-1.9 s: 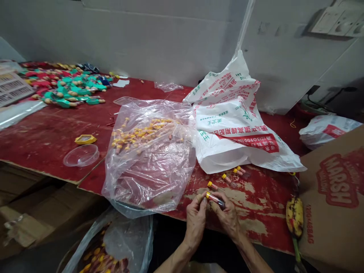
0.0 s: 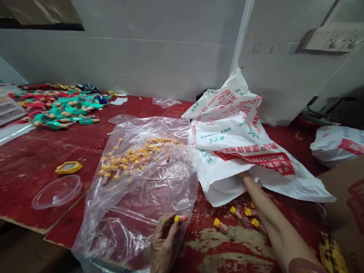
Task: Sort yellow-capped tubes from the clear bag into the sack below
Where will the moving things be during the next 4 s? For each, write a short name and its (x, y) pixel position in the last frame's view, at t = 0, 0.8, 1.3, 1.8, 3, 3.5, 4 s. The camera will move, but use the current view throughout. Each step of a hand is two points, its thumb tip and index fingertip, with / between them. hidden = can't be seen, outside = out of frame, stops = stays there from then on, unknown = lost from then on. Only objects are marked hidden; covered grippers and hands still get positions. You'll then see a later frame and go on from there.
yellow-capped tube: (181, 218) (183, 226) (205, 224) (221, 242) (241, 214) hidden hidden
yellow-capped tube: hidden hidden hidden hidden hidden (143, 203) (171, 226)
left hand: (178, 221)/(174, 216) (175, 234)/(172, 227) (200, 241)/(197, 229) (218, 264)/(218, 248) (132, 182)/(136, 179) (145, 198)/(146, 200) (161, 238)/(159, 228)

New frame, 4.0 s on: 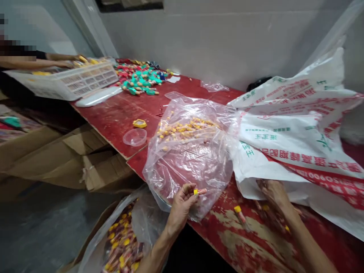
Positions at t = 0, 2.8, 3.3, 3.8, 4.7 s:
yellow-capped tube: (200, 192) (267, 213) (267, 213) (267, 213) hidden
yellow-capped tube: hidden hidden (188, 159) (192, 171) (201, 176)
left hand: (200, 194)/(196, 187) (173, 143)/(173, 143) (184, 154)/(183, 154) (185, 166)/(190, 164) (239, 223)/(233, 211)

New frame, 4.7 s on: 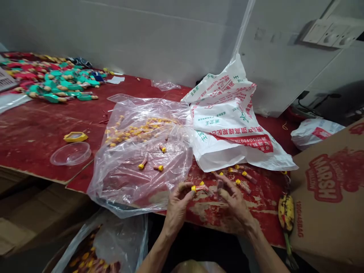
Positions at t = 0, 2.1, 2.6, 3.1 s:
yellow-capped tube: (159, 168) hidden hidden (198, 191)

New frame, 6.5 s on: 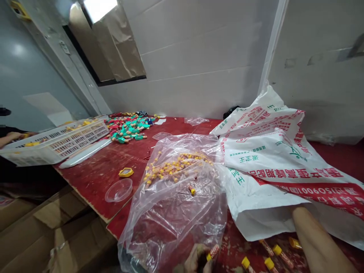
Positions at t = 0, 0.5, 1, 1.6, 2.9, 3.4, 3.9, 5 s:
yellow-capped tube: hidden (213, 253) (210, 245) outside outside stops
yellow-capped tube: (191, 190) (191, 190) (191, 190) (191, 190) (194, 191) (189, 206) (212, 240) outside

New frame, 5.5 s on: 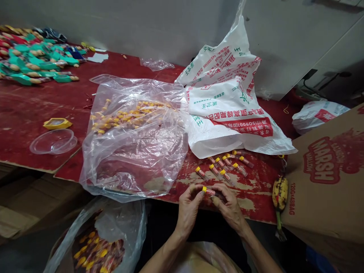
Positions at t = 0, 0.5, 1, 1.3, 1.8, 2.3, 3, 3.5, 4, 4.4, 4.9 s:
yellow-capped tube: (226, 176) (226, 176) (226, 176) (226, 176) (226, 176) (226, 176) (226, 176) (226, 176) (233, 187) (238, 198) (211, 187)
left hand: (205, 191)/(204, 187) (207, 198)/(211, 195) (190, 185)/(196, 180) (179, 176)/(181, 169) (167, 176)/(168, 167) (185, 180)/(185, 175) (187, 186)/(194, 174) (191, 187)/(195, 177) (189, 186)/(194, 179) (188, 186)/(193, 175) (186, 184)/(188, 171)
right hand: (213, 197)/(210, 189) (211, 200)/(208, 193) (245, 197)/(247, 201) (248, 196)/(252, 204) (219, 195)/(212, 193) (202, 176)/(201, 172) (228, 190)/(228, 193) (201, 181)/(198, 173) (237, 189)/(232, 185) (237, 198)/(237, 198) (215, 190)/(210, 187)

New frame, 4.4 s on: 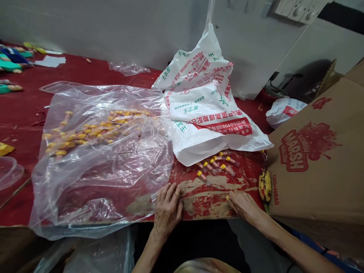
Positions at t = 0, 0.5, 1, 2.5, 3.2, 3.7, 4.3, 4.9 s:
yellow-capped tube: (230, 199) (203, 195) hidden hidden hidden hidden hidden hidden
left hand: (179, 198)/(183, 186) (176, 198)/(176, 183) (182, 196)/(181, 189) (183, 192)/(185, 185) (182, 191)/(184, 179) (180, 191)/(183, 177) (185, 190)/(188, 179) (187, 188)/(189, 178)
right hand: (230, 200)/(229, 200) (207, 196)/(202, 195) (208, 181)/(207, 177) (199, 167)/(199, 166) (227, 195)/(229, 201) (189, 185)/(186, 179) (220, 183)/(219, 185) (228, 190)/(230, 194)

